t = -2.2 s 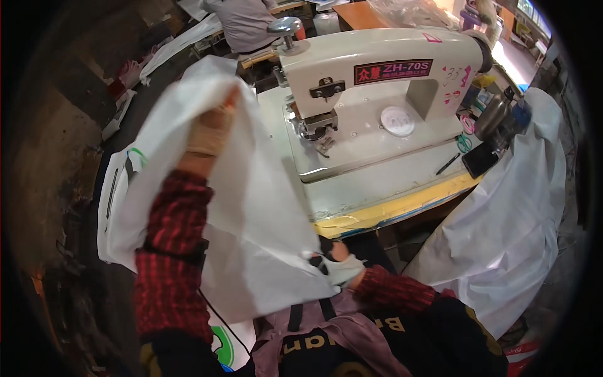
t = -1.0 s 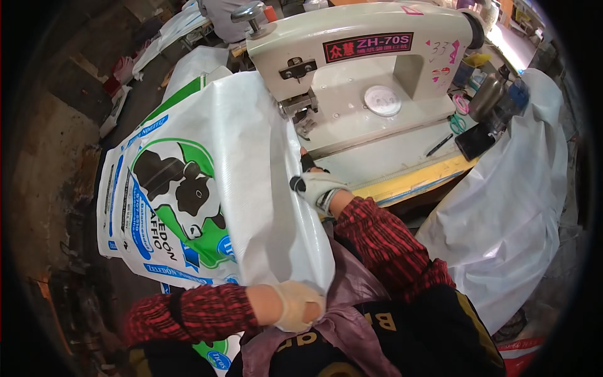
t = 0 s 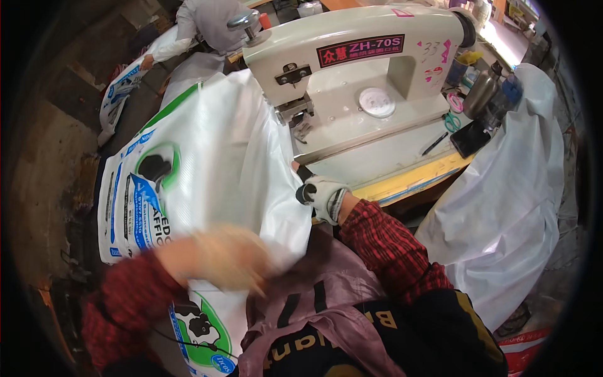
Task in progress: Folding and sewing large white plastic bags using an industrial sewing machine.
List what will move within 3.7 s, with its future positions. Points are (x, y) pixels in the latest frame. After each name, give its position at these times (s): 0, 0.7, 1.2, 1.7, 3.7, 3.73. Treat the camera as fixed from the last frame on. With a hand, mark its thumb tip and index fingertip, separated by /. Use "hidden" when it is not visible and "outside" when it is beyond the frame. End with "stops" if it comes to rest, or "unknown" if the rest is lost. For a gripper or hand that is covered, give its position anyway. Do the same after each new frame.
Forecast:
white woven bag with cow print: (212, 174) (213, 178) (207, 161) (199, 182) (212, 164) (212, 162)
left hand: (266, 287)/(262, 277) (311, 297)/(309, 285) (222, 201)/(201, 191) (265, 272)/(262, 267) (313, 223)/(309, 221) (312, 212)/(307, 210)
right hand: (312, 205)/(295, 187) (284, 181)/(296, 178) (289, 155)/(300, 163) (286, 171)/(295, 146) (300, 187)/(305, 184) (301, 186)/(304, 183)

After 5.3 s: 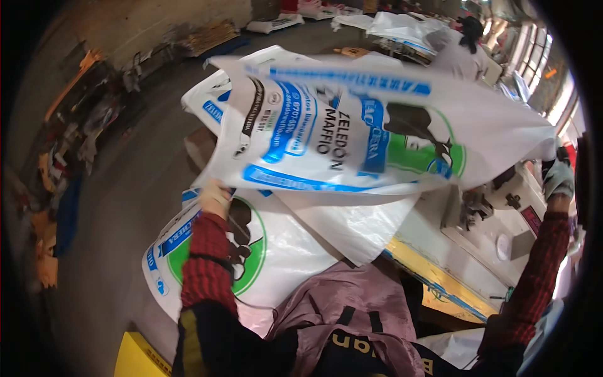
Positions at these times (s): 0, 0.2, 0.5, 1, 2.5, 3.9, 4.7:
white woven bag with cow print: (367, 132) (338, 162) (249, 203) (249, 245) (296, 279) (330, 273) (330, 273)
white woven bag with cow print: (344, 217) (344, 217) (344, 217) (344, 217) (344, 217) (351, 123) (382, 146)
left hand: (223, 178)/(219, 181) (109, 162)/(114, 162) (138, 275)/(147, 266) (156, 288)/(162, 289) (212, 362)/(202, 362) (404, 169)/(401, 165) (393, 117)/(387, 123)
right hand: (546, 146)/(548, 141) (516, 120)/(520, 119) (412, 145)/(411, 144) (373, 219)/(375, 217) (360, 231)/(360, 240) (387, 260)/(386, 260) (430, 237)/(432, 233)

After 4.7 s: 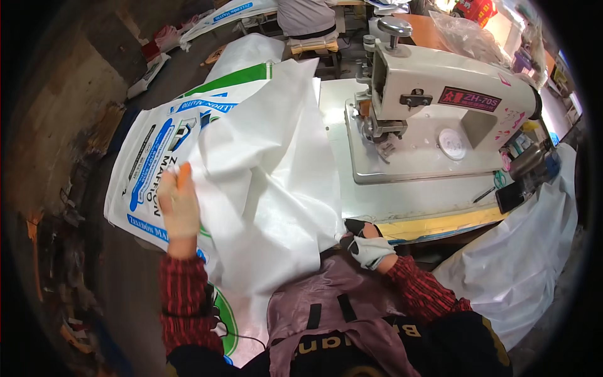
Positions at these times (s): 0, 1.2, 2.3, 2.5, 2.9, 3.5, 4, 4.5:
white woven bag with cow print: (236, 174) (264, 187) (257, 184) (255, 182) (257, 174) (259, 184) (264, 175) (265, 163)
left hand: (192, 174)/(193, 182) (325, 81)/(323, 77) (346, 324)/(345, 307) (265, 275)/(270, 266) (380, 335)/(378, 325) (372, 333)/(366, 326) (389, 326)/(384, 317) (361, 308)/(352, 300)
right hand: (339, 237)/(345, 226) (360, 265)/(356, 251) (369, 232)/(363, 201) (372, 238)/(370, 204) (360, 212)/(366, 184) (364, 214)/(368, 193) (367, 234)/(371, 230) (372, 208)/(376, 181)

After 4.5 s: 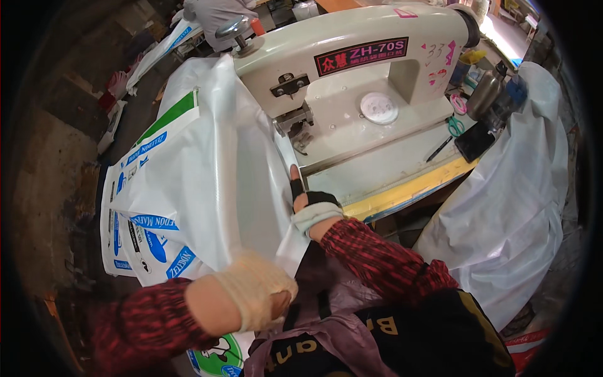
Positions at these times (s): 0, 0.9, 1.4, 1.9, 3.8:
white woven bag with cow print: (212, 188) (214, 216) (215, 214) (207, 192) (136, 314)
left hand: (270, 311)/(262, 304) (278, 332)/(273, 327) (329, 309)/(328, 304) (320, 259)/(318, 261) (158, 328)/(158, 334)
right hand: (299, 206)/(299, 177) (304, 223)/(306, 193) (302, 207)/(305, 191) (296, 192)/(310, 191) (211, 20)/outside

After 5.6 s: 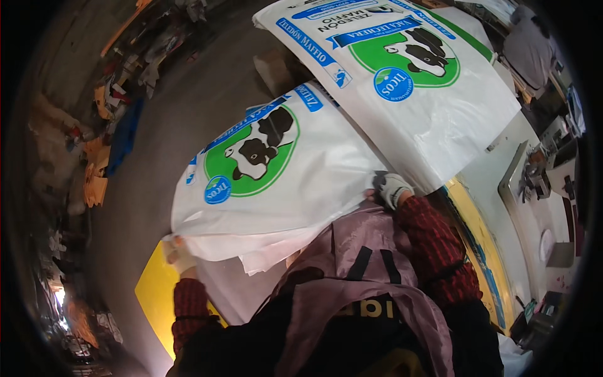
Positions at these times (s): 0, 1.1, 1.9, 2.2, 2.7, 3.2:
white woven bag with cow print: (273, 174) (302, 148) (306, 182) stops
white woven bag with cow print: (400, 71) (400, 71) (427, 55) (426, 48) (442, 63) (471, 82)
left hand: (180, 246)/(178, 245) (293, 216)/(283, 210) (444, 95)/(441, 100) (431, 55)/(421, 58) (416, 45)/(419, 40) (500, 36)/(492, 34)
right hand: (371, 178)/(366, 179) (393, 167)/(396, 168) (452, 158)/(452, 155) (464, 120)/(463, 125) (473, 135)/(480, 136) (493, 188)/(497, 174)

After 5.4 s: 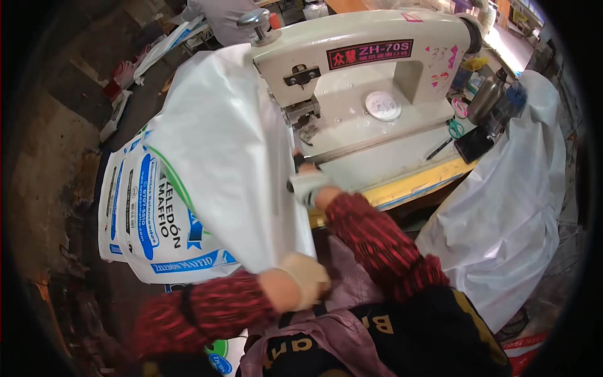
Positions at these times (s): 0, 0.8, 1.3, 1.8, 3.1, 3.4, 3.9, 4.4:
white woven bag with cow print: (217, 179) (222, 176) (221, 171) (220, 190) (171, 160) (134, 204) (155, 220) (154, 318)
left hand: (312, 295)/(310, 290) (324, 289)/(323, 278) (291, 301)/(285, 295) (289, 301)/(285, 297) (236, 150)/(233, 144) (125, 208)/(115, 204) (192, 283)/(197, 282) (125, 376)/(126, 366)
right hand: (286, 172)/(293, 160) (296, 202)/(297, 174) (302, 205)/(303, 179) (303, 197)/(304, 175) (307, 175)/(297, 157) (220, 169)/(196, 131) (251, 92)/(227, 67) (213, 118)/(221, 103)

